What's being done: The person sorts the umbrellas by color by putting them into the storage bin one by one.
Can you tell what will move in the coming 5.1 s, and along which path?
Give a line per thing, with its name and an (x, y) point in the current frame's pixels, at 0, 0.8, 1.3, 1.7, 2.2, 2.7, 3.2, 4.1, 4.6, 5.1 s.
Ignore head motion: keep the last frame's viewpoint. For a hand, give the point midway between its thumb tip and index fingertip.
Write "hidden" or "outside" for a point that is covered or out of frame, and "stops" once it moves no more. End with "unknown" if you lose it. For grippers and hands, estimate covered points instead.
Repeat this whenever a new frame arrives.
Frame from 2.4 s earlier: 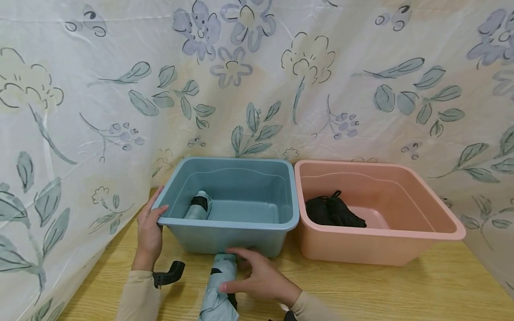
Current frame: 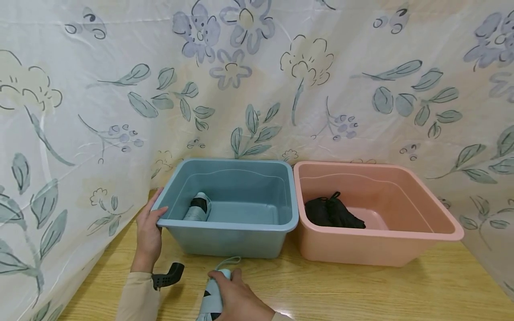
light blue folded umbrella: (212, 306) (215, 302) (223, 298) (227, 294) (228, 282) (223, 216) (214, 181) (215, 199) (215, 204) (213, 206)
right hand: (205, 299) (206, 295) (216, 287) (223, 283) (221, 266) (217, 193) (210, 159) (208, 186) (208, 195) (203, 199)

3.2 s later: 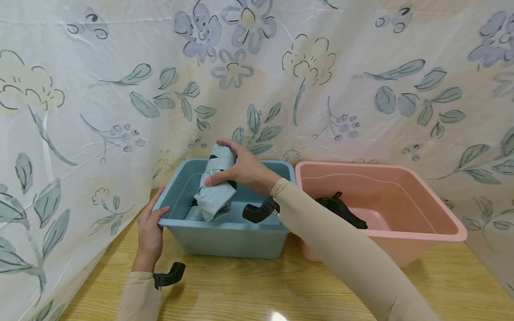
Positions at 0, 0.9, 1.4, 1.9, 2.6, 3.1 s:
light blue folded umbrella: (217, 181) (217, 199) (217, 203) (215, 205) (216, 210) (213, 213)
right hand: (212, 159) (210, 185) (210, 194) (205, 198) (206, 202) (209, 200)

